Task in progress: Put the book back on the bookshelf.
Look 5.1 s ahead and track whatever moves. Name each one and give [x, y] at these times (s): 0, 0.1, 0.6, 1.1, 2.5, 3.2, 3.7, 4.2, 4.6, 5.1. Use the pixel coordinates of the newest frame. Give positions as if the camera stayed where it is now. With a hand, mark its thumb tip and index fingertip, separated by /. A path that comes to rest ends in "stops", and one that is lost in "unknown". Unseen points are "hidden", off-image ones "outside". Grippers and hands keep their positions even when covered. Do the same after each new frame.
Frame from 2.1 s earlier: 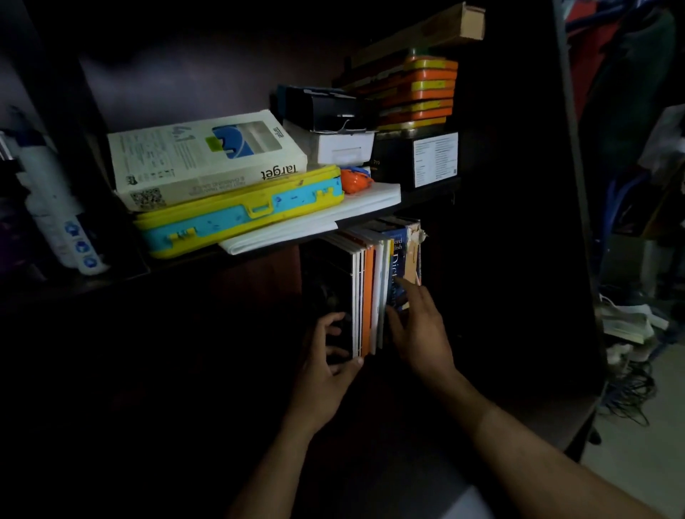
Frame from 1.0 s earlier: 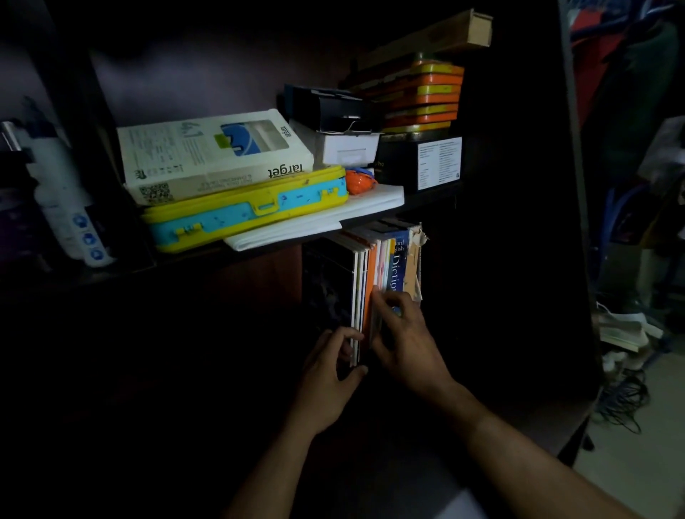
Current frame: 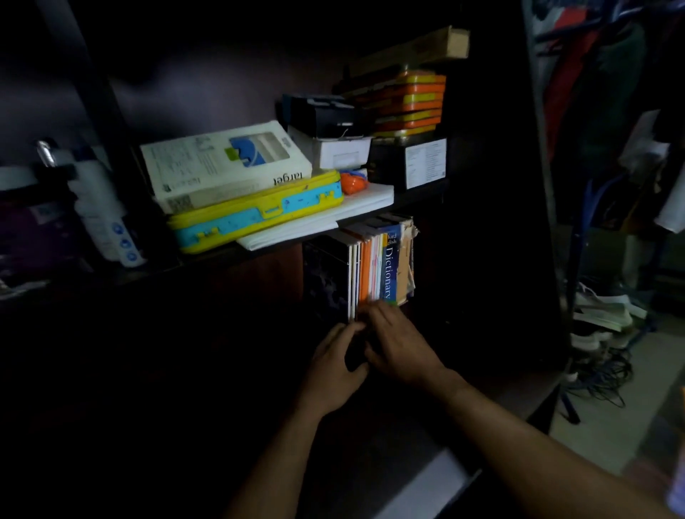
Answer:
worn white book with portrait page: hidden hidden outside outside outside outside [351, 448] [324, 421] [320, 423] [283, 412]
left hand: [371, 363]/[370, 326] [379, 373]/[372, 326] outside outside outside outside [330, 434]/[292, 401] [277, 388]/[250, 366] [266, 386]/[245, 360] [244, 372]/[238, 354]
right hand: [364, 344]/[358, 310] [377, 365]/[366, 311] outside outside outside outside [393, 475]/[399, 393] [371, 406]/[372, 369] [371, 400]/[373, 373] [324, 391]/[322, 371]

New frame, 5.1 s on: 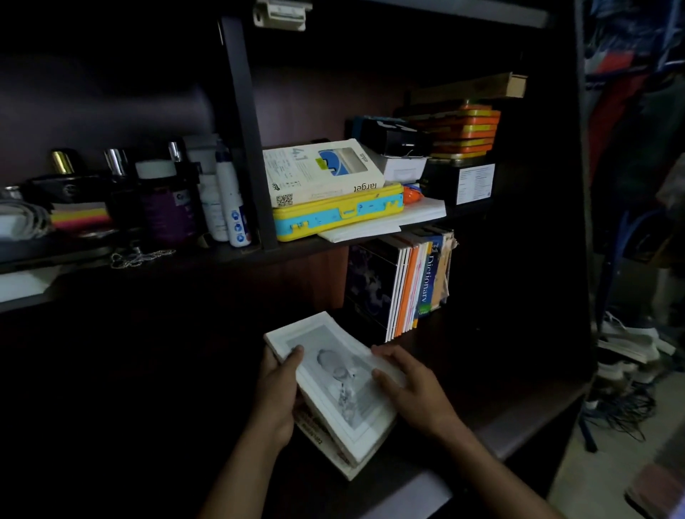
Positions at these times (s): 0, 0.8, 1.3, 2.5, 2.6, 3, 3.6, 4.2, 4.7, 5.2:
worn white book with portrait page: [337, 383] [388, 311] [366, 293] [355, 281] [356, 281] [368, 281] stops
blue G-TEC cover paperback: [326, 445] [326, 445] [326, 445] [292, 395] [291, 398] [267, 377] [325, 314] [346, 290] [384, 290] [445, 302]
left hand: [303, 347]/[298, 332] [367, 371]/[355, 310] [356, 367]/[357, 339] [343, 369]/[346, 365] [346, 374]/[345, 368] [305, 337]/[311, 332] [320, 322]/[303, 317] [353, 358]/[342, 314] [371, 355]/[366, 307] [353, 363]/[377, 326]
right hand: [371, 371]/[369, 354] [400, 353]/[404, 345] [375, 318]/[384, 316] [364, 298]/[368, 286] [357, 298]/[368, 277] [359, 349]/[367, 329] [330, 389]/[346, 343] [358, 343]/[356, 319] [368, 335]/[374, 312] [431, 343]/[444, 340]

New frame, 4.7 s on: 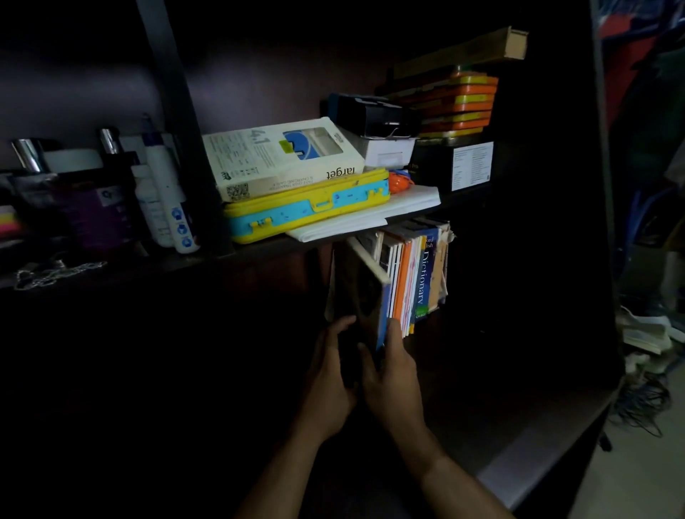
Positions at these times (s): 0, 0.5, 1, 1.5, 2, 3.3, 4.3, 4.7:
worn white book with portrait page: [362, 253] [353, 286] [342, 289] [340, 282] [344, 284] [346, 298] stops
blue G-TEC cover paperback: [366, 300] [442, 309] [408, 311] [373, 282] [369, 279] [377, 306] stops
blue G-TEC cover paperback: hidden hidden hidden hidden hidden hidden [488, 426] [434, 320]
left hand: [363, 370]/[354, 315] [343, 379]/[368, 335] [350, 371]/[347, 314] [350, 351]/[347, 318] [365, 355]/[365, 323] unknown
right hand: [357, 348]/[361, 322] [431, 354]/[445, 351] [408, 363]/[421, 353] [365, 327]/[381, 312] [371, 336]/[367, 306] unknown

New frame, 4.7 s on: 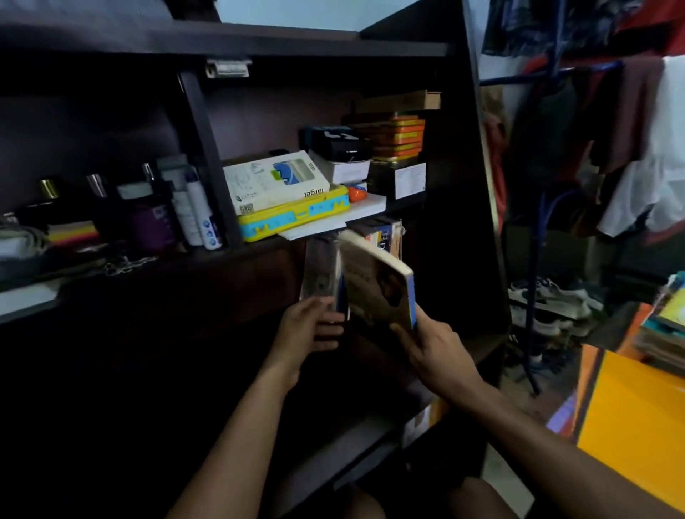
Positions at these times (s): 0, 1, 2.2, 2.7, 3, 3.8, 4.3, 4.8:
worn white book with portrait page: [319, 268] [305, 265] [324, 269] [322, 262] [323, 259] [318, 270] stops
blue G-TEC cover paperback: [341, 289] [311, 270] [331, 268] [338, 262] [340, 258] [340, 270] stops
blue G-TEC cover paperback: [377, 289] [355, 279] [343, 263] [343, 260] [346, 267] stops
left hand: [323, 303]/[336, 303] [318, 297]/[296, 276] [332, 297]/[307, 270] [339, 287]/[319, 270] [341, 287]/[322, 269] [615, 395]/[612, 376] outside unknown
right hand: [392, 323]/[390, 297] [355, 315]/[357, 305] [342, 312]/[342, 288] [340, 315]/[337, 287] [339, 316]/[338, 302] [607, 415]/[597, 378] outside unknown

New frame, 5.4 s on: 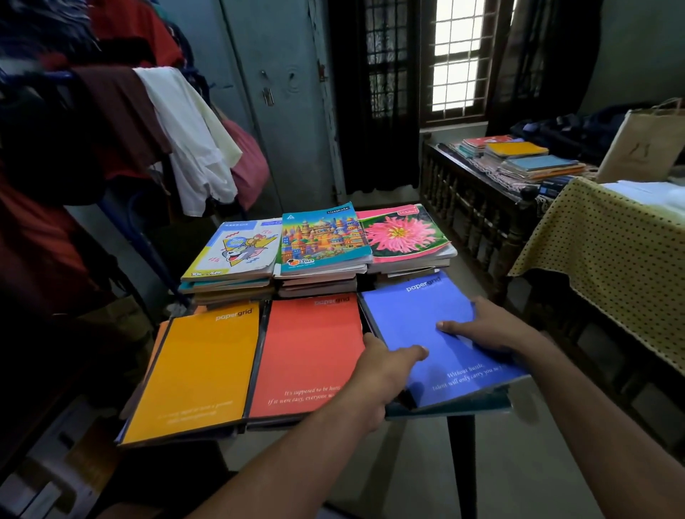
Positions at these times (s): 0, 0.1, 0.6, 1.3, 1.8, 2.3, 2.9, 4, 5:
blue Papergrid notebook: [441, 338] [448, 345] [448, 319] outside outside outside outside outside hidden
lavender patterned notebook: hidden hidden [391, 328] outside outside outside outside outside hidden
thick PSC Focus book: hidden hidden [468, 402] outside outside outside stops
left hand: [427, 346]/[392, 337] [427, 353]/[399, 343] [435, 321]/[419, 315] outside outside outside outside outside unknown
right hand: [437, 322]/[466, 311] [442, 326]/[468, 320] [446, 299]/[464, 306] outside outside outside outside outside unknown

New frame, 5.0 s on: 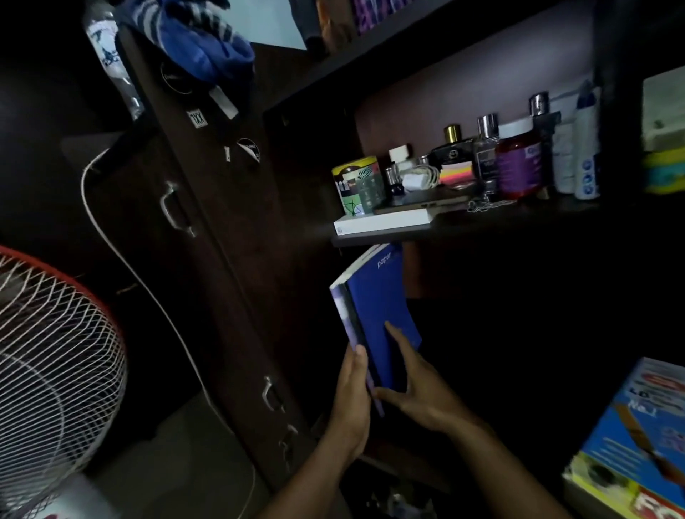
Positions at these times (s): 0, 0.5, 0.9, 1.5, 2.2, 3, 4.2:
blue Papergrid notebook: [379, 312] [404, 301] [406, 296] [413, 296] [392, 282] [387, 290] [387, 290]
lavender patterned notebook: [348, 319] [363, 306] [363, 278] [379, 280] [360, 272] [365, 292] hidden
thick PSC Focus book: [637, 444] [637, 444] [637, 444] [637, 444] [637, 444] [637, 444] [642, 312]
left hand: [366, 347]/[371, 331] [364, 314]/[355, 295] [378, 294]/[368, 285] [384, 312]/[369, 296] [384, 301]/[372, 291] [469, 339]/[487, 350] outside/[616, 309]
right hand: [369, 388]/[389, 318] [408, 356]/[398, 319] [414, 355]/[412, 329] [411, 348]/[414, 314] [408, 366]/[399, 355] [469, 378]/[467, 337] [625, 413]/[678, 349]

